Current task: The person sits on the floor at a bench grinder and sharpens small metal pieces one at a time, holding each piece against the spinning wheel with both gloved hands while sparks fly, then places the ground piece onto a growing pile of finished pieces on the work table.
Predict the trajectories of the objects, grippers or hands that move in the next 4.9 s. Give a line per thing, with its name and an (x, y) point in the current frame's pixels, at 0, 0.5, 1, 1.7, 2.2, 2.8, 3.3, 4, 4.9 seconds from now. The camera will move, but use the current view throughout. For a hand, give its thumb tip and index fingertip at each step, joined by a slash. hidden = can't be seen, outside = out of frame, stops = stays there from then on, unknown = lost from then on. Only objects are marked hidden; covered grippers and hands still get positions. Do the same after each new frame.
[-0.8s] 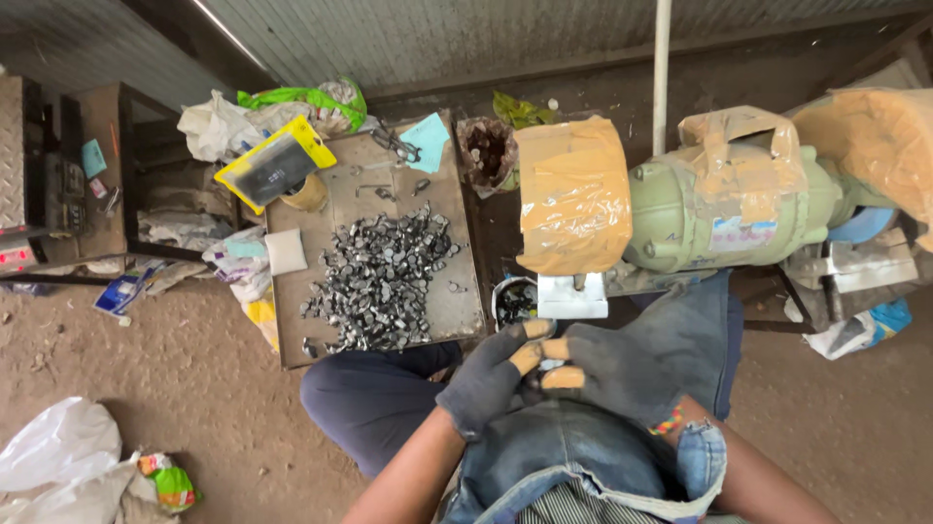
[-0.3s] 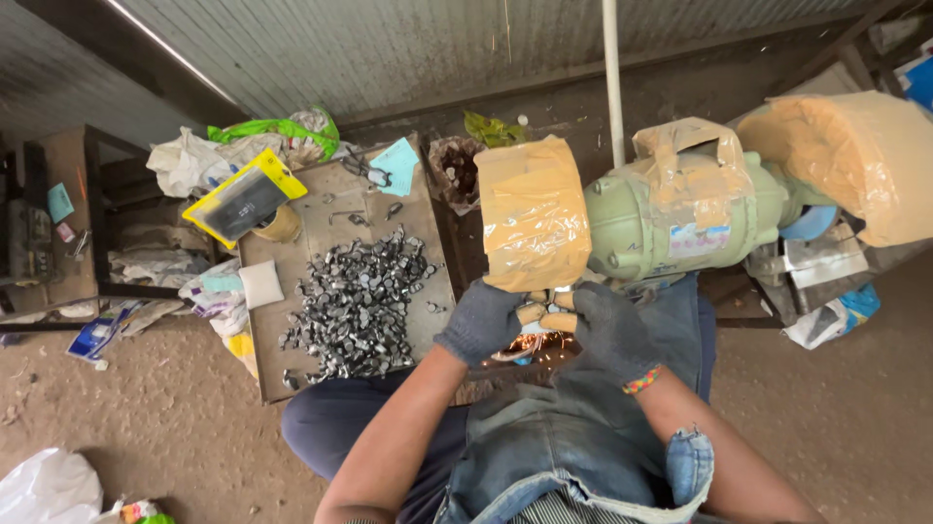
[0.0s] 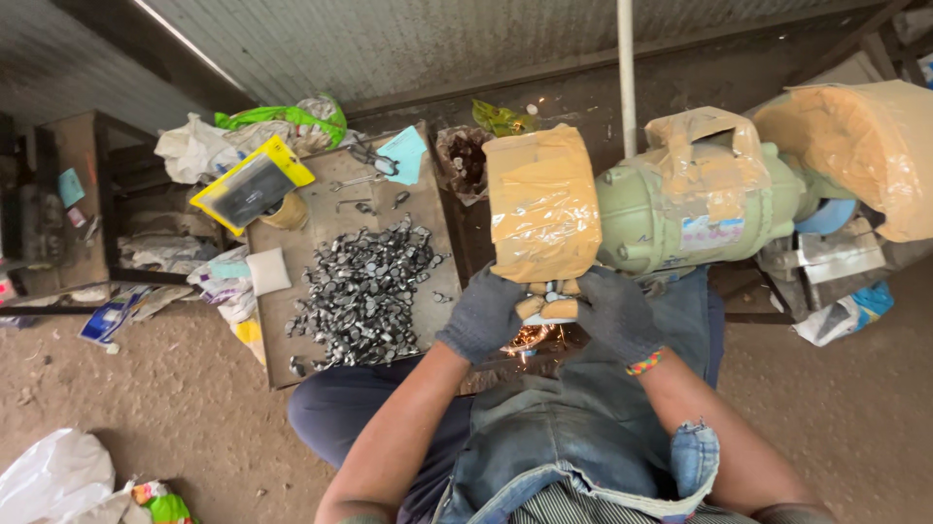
small metal piece: (442, 297) (485, 320) (541, 350) (550, 294) hidden hidden hidden hidden hidden
small metal piece: hidden hidden hidden hidden hidden hidden (558, 300) (549, 352) hidden
small metal piece: hidden hidden hidden hidden hidden (431, 289) (431, 289) (431, 289) (501, 293)
left hand: (540, 305)/(536, 284) (443, 317)/(447, 294) (528, 351)/(531, 329) (535, 299)/(532, 284) (472, 307)/(473, 272) (477, 346)/(477, 334) (544, 302)/(543, 282) (532, 368)/(533, 348) (541, 383)/(553, 344)
right hand: (553, 309)/(560, 287) (543, 372)/(550, 353) (545, 373)/(544, 345) (567, 301)/(561, 282) (541, 371)/(549, 353) (522, 387)/(528, 350) (554, 315)/(566, 296) (556, 361)/(559, 338) (548, 367)/(543, 338)

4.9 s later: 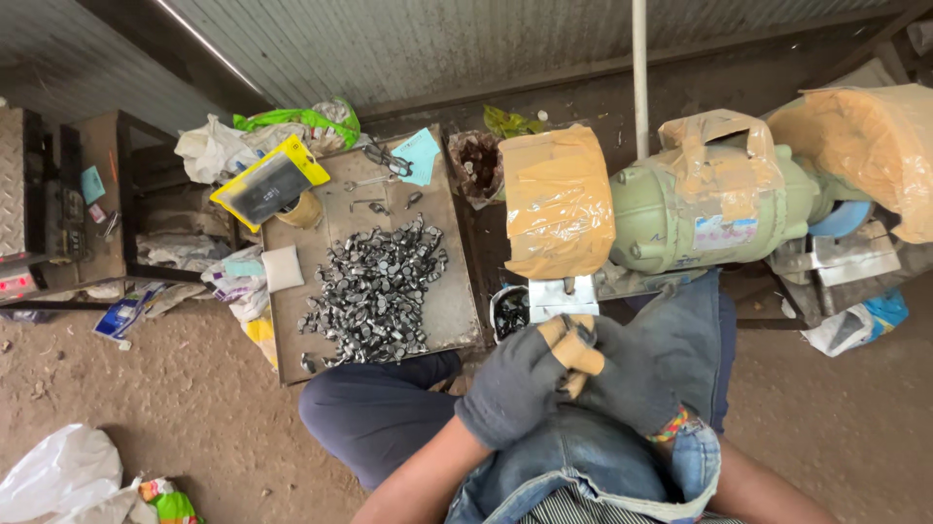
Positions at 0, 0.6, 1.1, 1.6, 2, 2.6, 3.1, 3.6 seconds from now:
small metal piece: (517, 287) (571, 290) (563, 344) hidden hidden hidden hidden hidden
small metal piece: hidden hidden hidden hidden (558, 364) (571, 292) (565, 344) hidden
left hand: (556, 374)/(569, 335) (555, 295)/(558, 280) (544, 366)/(543, 345) (455, 276)/(453, 253) (539, 366)/(538, 322) (554, 296)/(557, 282) (545, 366)/(547, 340) (416, 264)/(380, 238)
right hand: (563, 358)/(559, 330) (573, 310)/(571, 291) (569, 357)/(575, 336) (564, 366)/(573, 350) (553, 383)/(546, 349) (575, 310)/(574, 285) (572, 356)/(575, 333) (566, 364)/(575, 347)

